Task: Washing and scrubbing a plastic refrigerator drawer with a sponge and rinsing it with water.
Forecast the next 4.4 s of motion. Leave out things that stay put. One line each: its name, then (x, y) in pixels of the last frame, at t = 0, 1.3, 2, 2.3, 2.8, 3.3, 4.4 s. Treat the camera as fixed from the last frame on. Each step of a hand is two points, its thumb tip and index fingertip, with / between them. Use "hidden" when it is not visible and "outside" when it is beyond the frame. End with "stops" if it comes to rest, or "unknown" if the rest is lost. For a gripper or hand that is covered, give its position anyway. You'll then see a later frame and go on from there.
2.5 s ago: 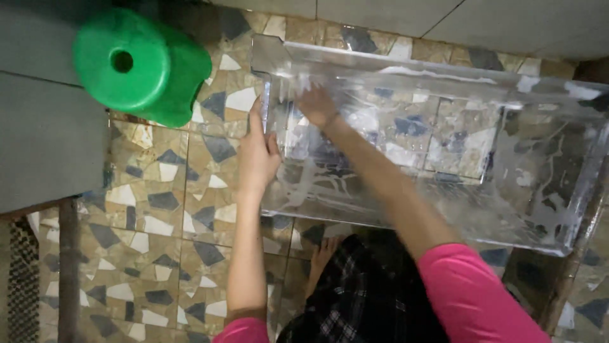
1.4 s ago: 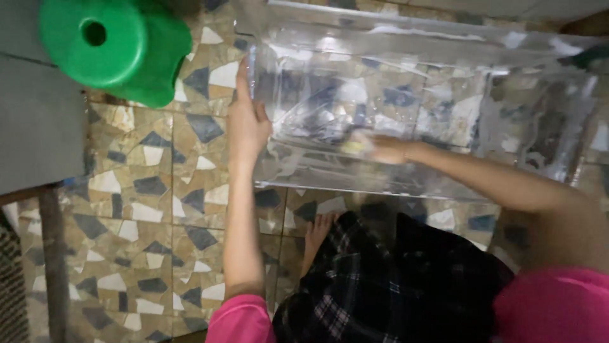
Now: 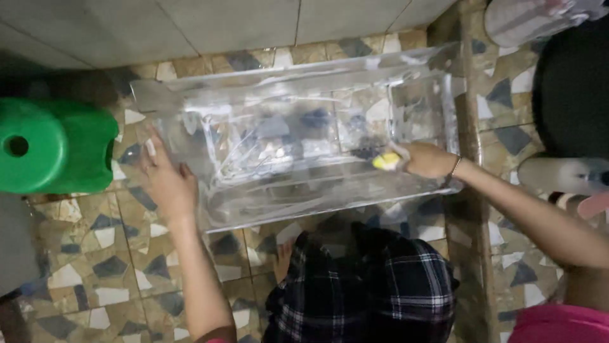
yellow sponge: (386, 160) hidden hidden outside outside outside outside

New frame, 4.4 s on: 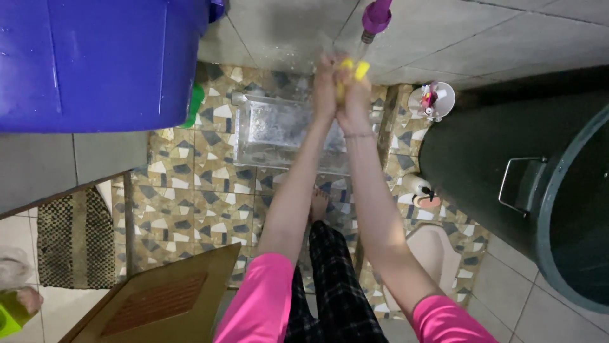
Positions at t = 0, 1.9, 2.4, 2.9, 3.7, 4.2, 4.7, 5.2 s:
clear plastic refrigerator drawer: (303, 135) (303, 135) (303, 135) (303, 135) (303, 135) (303, 135) (303, 135) (314, 128)
purple plastic tap: (378, 13) (378, 13) (378, 13) (378, 13) (373, 26) (372, 31) stops
right hand: (347, 68)/(343, 61) (325, 74)/(316, 72) (357, 71)/(345, 67) (353, 76)/(345, 80) unknown

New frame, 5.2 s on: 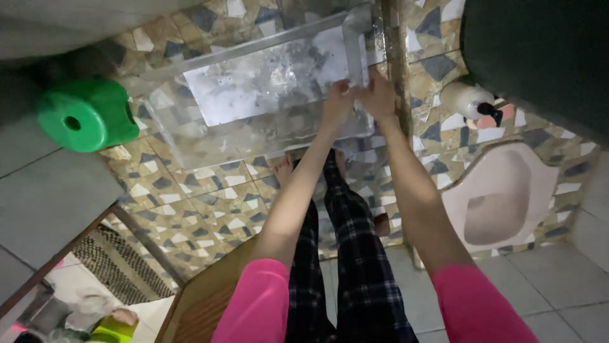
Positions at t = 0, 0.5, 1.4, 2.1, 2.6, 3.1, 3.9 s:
clear plastic refrigerator drawer: (266, 91) (230, 128) (210, 232) (209, 177) (249, 153) (257, 134) (235, 184)
left hand: (355, 87)/(346, 80) (252, 150)/(247, 142) (162, 266)/(168, 261) (163, 171)/(172, 177) (171, 128)/(193, 138) (176, 108)/(203, 108) (293, 153)/(274, 134)
right hand: (355, 86)/(362, 76) (260, 201)/(261, 187) (309, 250)/(255, 227) unknown

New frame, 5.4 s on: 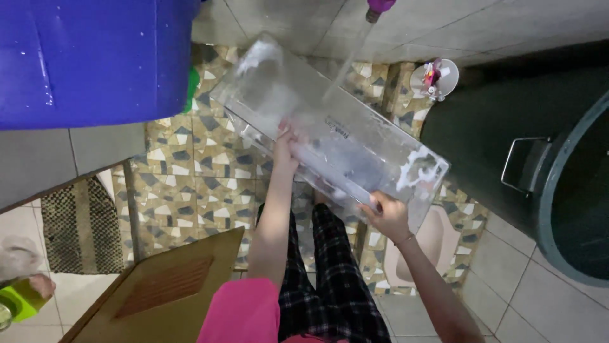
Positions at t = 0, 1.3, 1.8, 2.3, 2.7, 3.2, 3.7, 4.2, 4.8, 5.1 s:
clear plastic refrigerator drawer: (328, 133) (312, 112) (335, 117) (329, 115) (317, 123) (338, 124) (339, 140) (304, 156) (307, 148) (319, 147)
left hand: (293, 129)/(286, 117) (271, 91)/(286, 74) (340, 167)/(342, 158) (331, 144)/(341, 124) (361, 156)/(362, 144) (291, 149)/(281, 160) (277, 152)/(281, 160) (243, 164)/(253, 165) (251, 165)/(254, 176) (264, 171)/(266, 174)
right hand: (357, 205)/(374, 204) (337, 172)/(345, 169) (355, 180)/(355, 169) (326, 138)/(347, 102) (328, 113)/(338, 96) (400, 114)/(411, 101) (431, 134)/(449, 114) (403, 136)/(408, 120) (403, 134)/(408, 117) (409, 141)/(420, 129)

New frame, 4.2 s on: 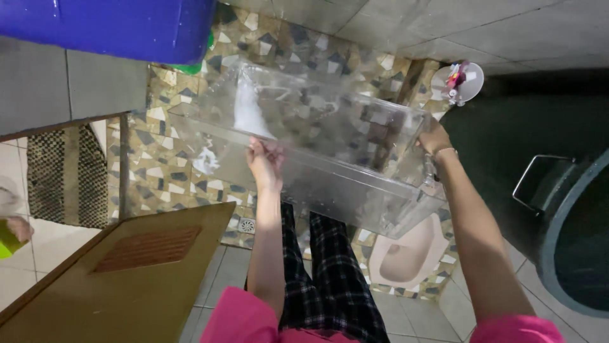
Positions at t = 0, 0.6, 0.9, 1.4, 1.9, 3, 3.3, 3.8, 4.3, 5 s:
clear plastic refrigerator drawer: (314, 143) (319, 135) (332, 136) (367, 134) (375, 130) (317, 107) (322, 112) (317, 115) (325, 89) (320, 98)
left hand: (251, 140)/(261, 144) (260, 143)/(260, 155) (269, 151)/(270, 155) (287, 93)/(310, 100) (339, 129)/(337, 101) (333, 163)/(326, 126) (331, 167)/(322, 128) (298, 154)/(282, 120) (249, 142)/(259, 137) (328, 115)/(304, 83)
right hand: (417, 139)/(425, 123) (419, 136)/(426, 120) (428, 145)/(442, 135) (377, 173)/(388, 161) (407, 200)/(414, 194) (404, 182)/(389, 177) (383, 183)/(376, 182) (407, 153)/(401, 146) (329, 133)/(332, 108) (325, 126)/(324, 117)

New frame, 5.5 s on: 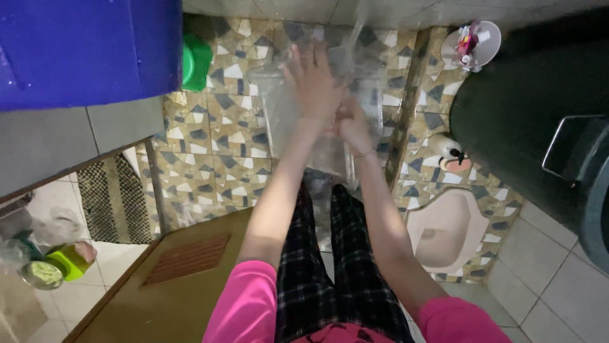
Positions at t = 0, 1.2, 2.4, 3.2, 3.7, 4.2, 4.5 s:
clear plastic refrigerator drawer: (319, 114) (345, 115) (321, 107) (308, 90) (300, 143) (342, 142) (379, 150)
left hand: (350, 74)/(321, 40) (288, 87)/(291, 87) (333, 131)/(321, 112) (299, 124)/(267, 85) (251, 166)/(229, 124) (219, 147)/(225, 124) (237, 135)/(252, 123)
right hand: (339, 123)/(338, 95) (379, 151)/(374, 136) (329, 115)/(327, 108) (353, 120)/(348, 118) (370, 167)/(377, 164) (440, 185)/(443, 180) (486, 200)/(489, 200)

